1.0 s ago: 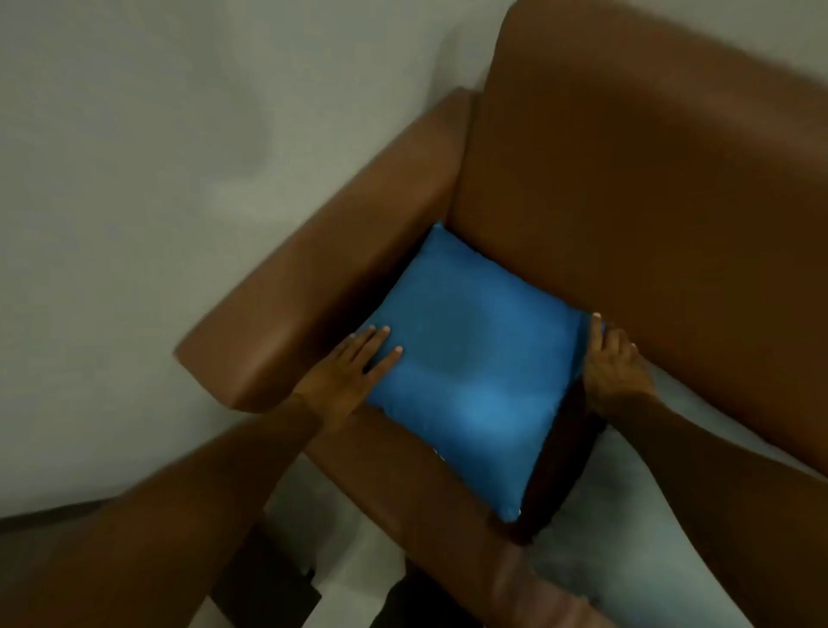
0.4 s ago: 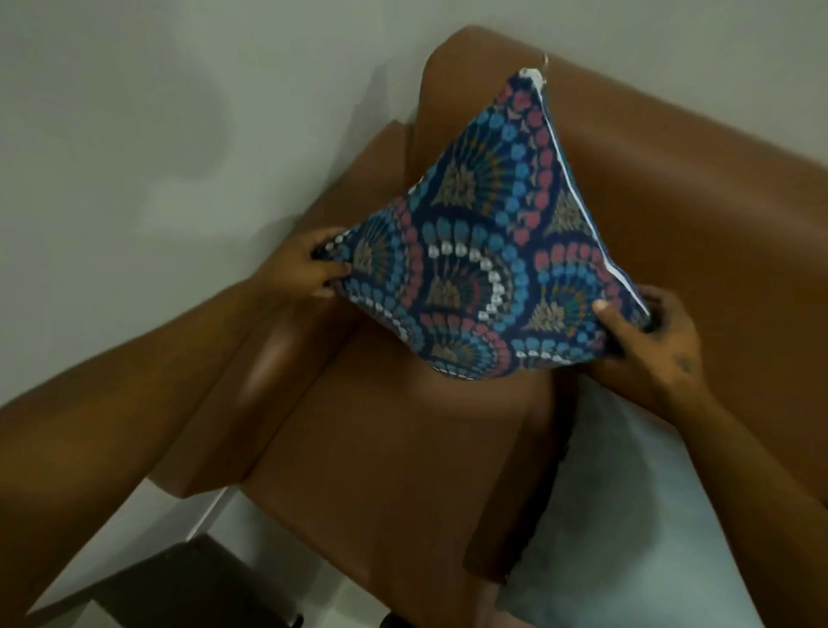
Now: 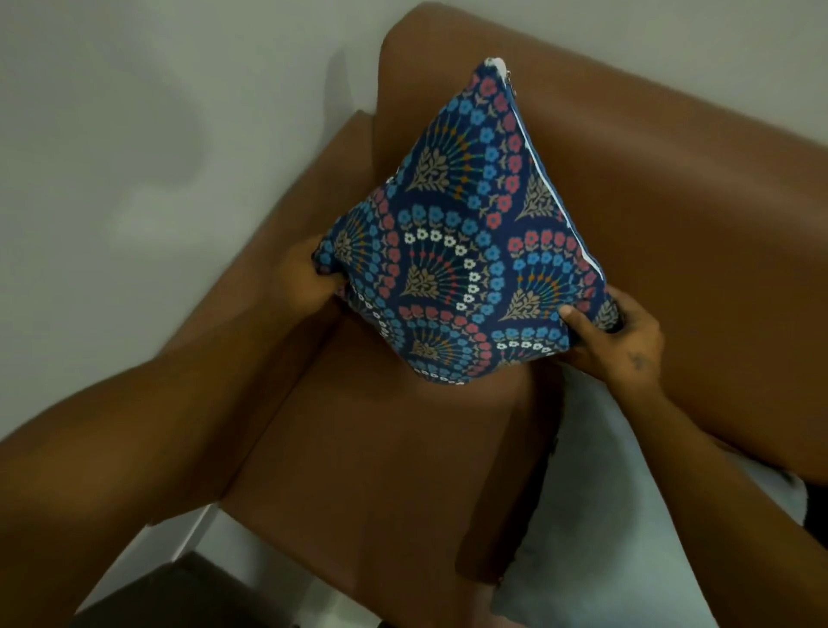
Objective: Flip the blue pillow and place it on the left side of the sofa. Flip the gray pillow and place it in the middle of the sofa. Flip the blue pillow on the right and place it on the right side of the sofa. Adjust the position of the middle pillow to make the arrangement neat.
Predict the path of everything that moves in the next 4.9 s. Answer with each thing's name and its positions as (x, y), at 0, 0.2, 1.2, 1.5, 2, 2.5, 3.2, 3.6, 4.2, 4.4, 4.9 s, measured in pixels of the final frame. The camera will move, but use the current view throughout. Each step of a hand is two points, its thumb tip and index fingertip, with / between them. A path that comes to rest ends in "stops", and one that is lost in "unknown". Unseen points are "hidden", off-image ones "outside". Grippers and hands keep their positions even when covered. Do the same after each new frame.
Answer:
gray and cream floral pillow: (621, 518) (621, 518) (792, 506) (741, 437) (746, 397) (806, 424) stops
left hand: (324, 265)/(315, 245) (344, 286)/(309, 247) (616, 491)/(608, 444) (580, 420)/(586, 395) (592, 368)/(577, 367) outside outside outside outside outside outside
right hand: (560, 307)/(580, 285) (580, 328)/(609, 307) outside outside outside outside outside outside outside outside outside

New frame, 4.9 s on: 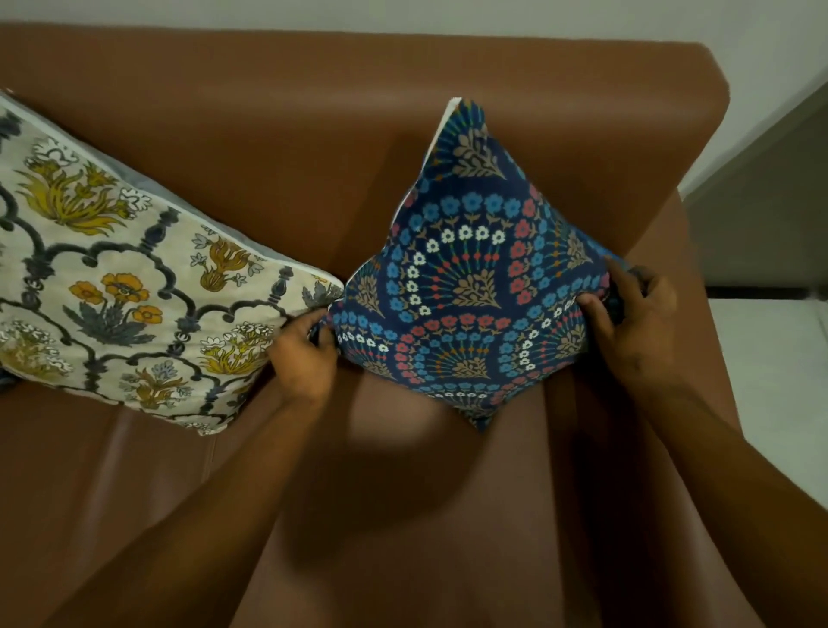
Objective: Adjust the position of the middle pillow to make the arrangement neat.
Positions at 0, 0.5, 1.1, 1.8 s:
gray and cream floral pillow: (129, 282) (129, 282) (113, 278) (36, 258)
left hand: (322, 329)/(321, 311) (66, 395)/(110, 404) (51, 320)/(57, 308) outside
right hand: (586, 302)/(612, 269) (198, 371)/(261, 305) (171, 311)/(237, 229) outside

